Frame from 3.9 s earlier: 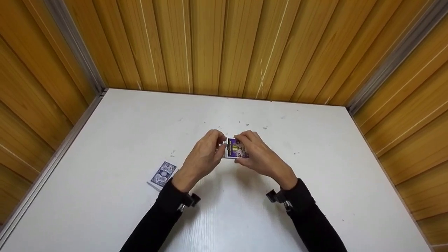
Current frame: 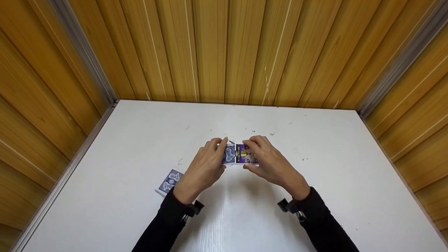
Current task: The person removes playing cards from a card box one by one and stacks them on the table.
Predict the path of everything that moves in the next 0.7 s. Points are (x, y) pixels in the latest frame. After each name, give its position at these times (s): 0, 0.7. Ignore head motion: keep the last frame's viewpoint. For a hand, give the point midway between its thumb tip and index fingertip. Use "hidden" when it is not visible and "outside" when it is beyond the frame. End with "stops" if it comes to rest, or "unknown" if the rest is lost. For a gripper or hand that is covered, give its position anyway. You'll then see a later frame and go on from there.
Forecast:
blue-backed playing card: (228, 154) (183, 158)
left hand: (229, 153) (184, 166)

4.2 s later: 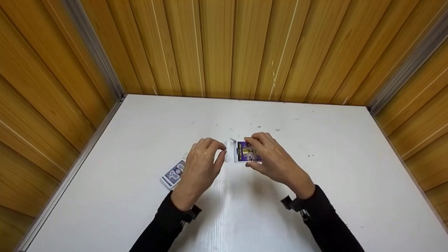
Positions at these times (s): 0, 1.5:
purple card box: (247, 152) (240, 159)
right hand: (250, 155) (242, 162)

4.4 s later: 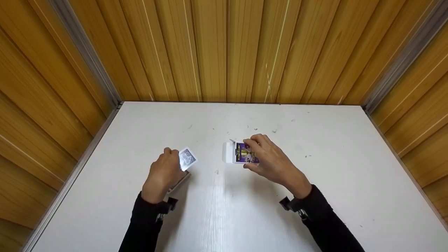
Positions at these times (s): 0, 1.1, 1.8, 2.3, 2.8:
blue-backed playing card: (186, 160) (180, 173) (181, 174) (181, 175) (178, 176)
left hand: (183, 169) (177, 185) (175, 183) (176, 185) (181, 178)

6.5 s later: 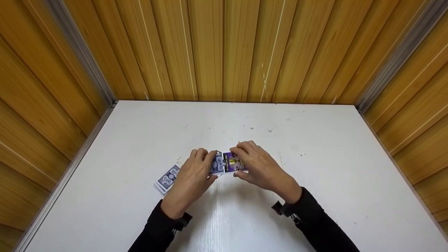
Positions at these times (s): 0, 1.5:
blue-backed playing card: (217, 163) (175, 161)
left hand: (219, 166) (177, 169)

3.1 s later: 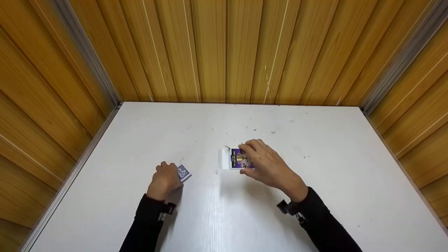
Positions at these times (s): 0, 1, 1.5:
left hand: (180, 183) (179, 182) (187, 162)

